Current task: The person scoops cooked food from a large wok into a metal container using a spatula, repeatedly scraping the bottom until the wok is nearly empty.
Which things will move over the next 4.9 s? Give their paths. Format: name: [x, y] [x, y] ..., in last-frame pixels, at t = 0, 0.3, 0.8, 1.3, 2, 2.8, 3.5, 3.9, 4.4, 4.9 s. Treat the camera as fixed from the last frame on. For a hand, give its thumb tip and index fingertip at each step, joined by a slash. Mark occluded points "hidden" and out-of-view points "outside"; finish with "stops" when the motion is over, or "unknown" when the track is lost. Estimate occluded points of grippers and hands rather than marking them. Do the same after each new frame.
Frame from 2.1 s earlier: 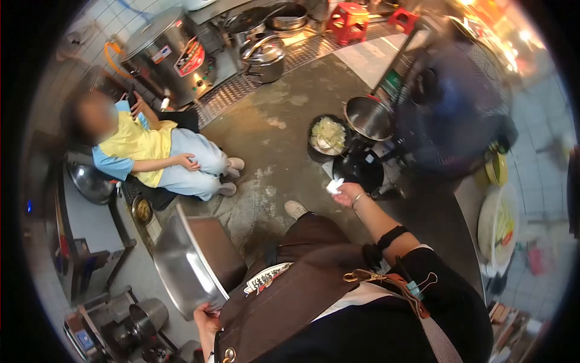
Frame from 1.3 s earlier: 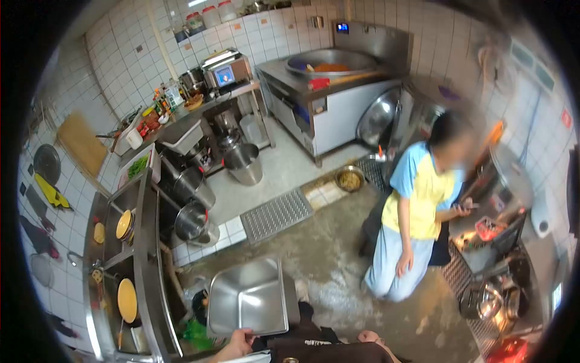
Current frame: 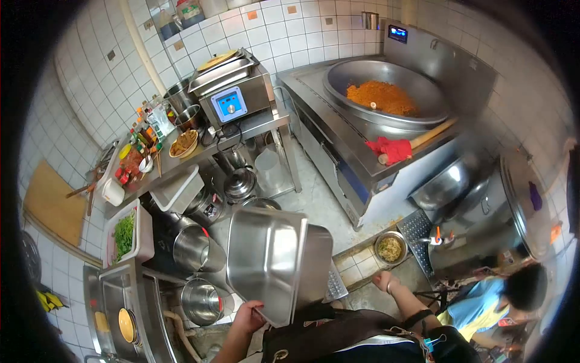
rectangular steel container: [276, 263] [299, 187] [324, 85] [312, 70] [331, 77] [332, 79] [332, 82] [332, 81] [328, 82] [327, 79]
long metal spatula with wooden handle: [373, 104] [373, 104] [373, 104] [373, 104] [374, 96] [386, 68] [385, 108] [384, 89] [379, 78] [374, 100]
left hand: [260, 303]/[266, 298] [270, 215]/[269, 215] [298, 88]/[298, 88] [290, 63]/[289, 62] [310, 68]/[309, 68] [310, 70]/[310, 69] [309, 71]/[311, 69] [308, 71]/[309, 70] stops
right hand: [373, 280]/[375, 280] [348, 234]/[348, 234] [361, 179]/[360, 178] [389, 115]/[389, 117] [370, 109]/[378, 101] [403, 49]/[408, 53] [387, 113]/[389, 115] [391, 91]/[389, 93] [392, 68]/[395, 74] [379, 105]/[383, 107]

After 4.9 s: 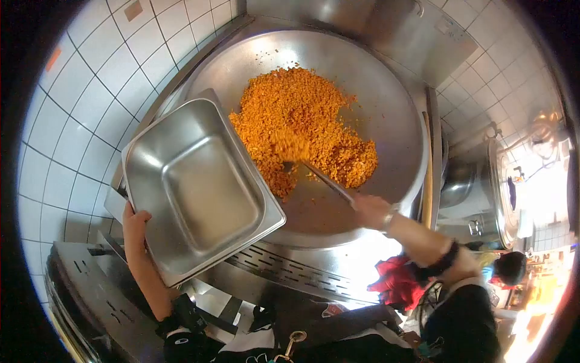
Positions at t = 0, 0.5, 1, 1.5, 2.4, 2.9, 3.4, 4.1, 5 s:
rectangular steel container: [201, 189] [202, 187] [204, 186] [206, 188] [206, 186] [207, 189] [210, 191] [211, 181] [213, 178]
long metal spatula with wooden handle: [326, 181] [313, 144] [373, 179] [423, 201] [358, 108] [426, 160] [344, 164] [335, 164] [293, 201]
left hand: [145, 214]/[142, 197] [145, 214]/[143, 200] [149, 212]/[146, 198] [148, 210]/[145, 194] [148, 212]/[146, 195] [145, 212]/[141, 191] [143, 205]/[135, 190] [148, 197]/[140, 178] [155, 187]/[148, 169]
right hand: [359, 214]/[361, 204] [325, 165]/[327, 166] [438, 216]/[431, 213] [478, 220]/[471, 210] [395, 122]/[390, 117] [475, 155]/[469, 154] [363, 189]/[364, 180] [331, 177]/[338, 180] [356, 249]/[354, 221]

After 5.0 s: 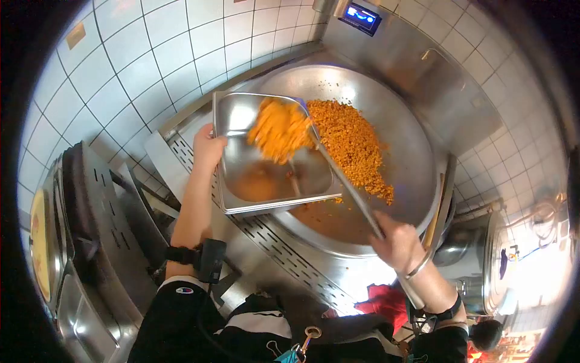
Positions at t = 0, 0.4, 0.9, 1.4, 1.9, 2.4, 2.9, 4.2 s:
rectangular steel container: [275, 156] [269, 155] [256, 161] [250, 163] [253, 161] [263, 155] [264, 156] [255, 162]
long metal spatula with wooden handle: [344, 183] [399, 171] [399, 232] [341, 177] [355, 183] [385, 171] [349, 181] [333, 201]
left hand: [225, 141]/[222, 125] [216, 144]/[213, 132] [203, 151]/[198, 138] [197, 156]/[195, 140] [198, 156]/[194, 143] [209, 141]/[205, 136] [209, 151]/[201, 135] [199, 158]/[192, 144]
right hand: [374, 236]/[378, 215] [417, 233]/[411, 218] [414, 240]/[410, 248] [336, 183]/[338, 188] [351, 199]/[353, 201] [389, 210]/[393, 213] [370, 245]/[375, 219] [333, 203]/[336, 207]

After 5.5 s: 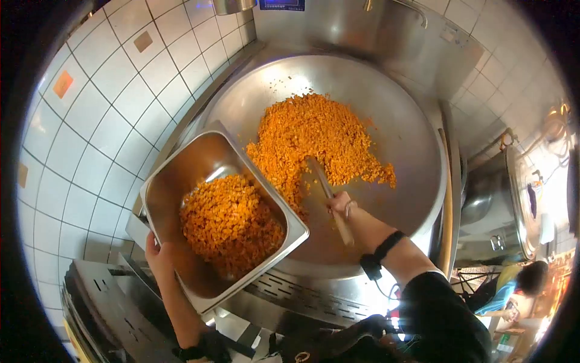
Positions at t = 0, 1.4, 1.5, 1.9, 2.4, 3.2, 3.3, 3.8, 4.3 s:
long metal spatula with wooden handle: [325, 186] [305, 244] [317, 230] [414, 243] [336, 229] [341, 187] [350, 188] [333, 216] [369, 217]
right hand: [327, 204]/[330, 208] [369, 309]/[370, 287] [377, 309]/[379, 285] [431, 265]/[423, 260] [359, 245]/[357, 247] [349, 211]/[350, 208] [361, 217]/[362, 214] [385, 288]/[381, 260] [412, 299]/[403, 267]

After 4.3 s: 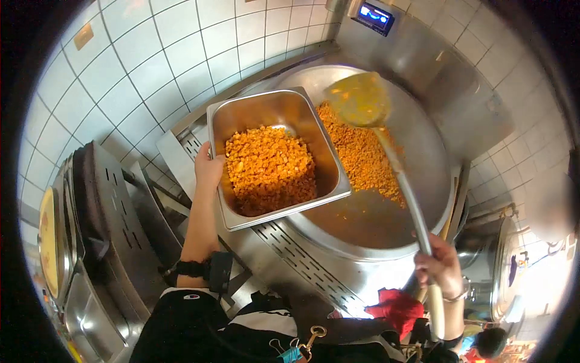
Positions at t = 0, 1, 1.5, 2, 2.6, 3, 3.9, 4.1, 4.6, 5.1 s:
long metal spatula with wooden handle: [405, 189] [380, 177] [385, 182] [412, 178] [370, 168] [412, 212] [360, 169] [368, 174] [414, 185] [355, 170]
left hand: [220, 158]/[212, 143] [218, 156]/[212, 143] [217, 160]/[215, 144] [228, 151]/[222, 133] [226, 153]/[221, 137] [221, 157]/[210, 143] [218, 162]/[215, 142] [220, 160]/[217, 141] [222, 157]/[213, 143] [226, 155]/[218, 140]
right hand: [419, 260]/[416, 235] [379, 190]/[381, 193] [385, 200]/[385, 199] [415, 217]/[415, 210] [388, 218]/[391, 198] [418, 242]/[415, 242] [354, 179]/[357, 183] [364, 188]/[367, 189] [415, 216]/[417, 214] [391, 224]/[394, 200]

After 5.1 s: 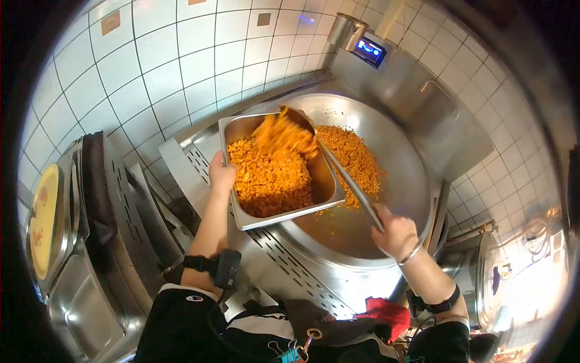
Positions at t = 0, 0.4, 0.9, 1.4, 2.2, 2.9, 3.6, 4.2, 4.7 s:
long metal spatula with wooden handle: [349, 181] [393, 189] [390, 242] [336, 194] [374, 199] [336, 182] [338, 216] [399, 212] [387, 231]
left hand: [232, 165]/[226, 151] [232, 164]/[221, 151] [228, 166]/[222, 152] [233, 166]/[229, 151] [229, 165]/[224, 152] [232, 164]/[225, 151] [228, 153]/[222, 152] [233, 160]/[222, 153] [230, 162]/[224, 153]
right hand: [379, 226]/[381, 207] [400, 235]/[398, 221] [394, 251]/[396, 255] [332, 205]/[333, 208] [376, 220]/[378, 224] [370, 231]/[370, 207] [406, 262]/[394, 232] [413, 243]/[406, 241] [388, 242]/[391, 248]

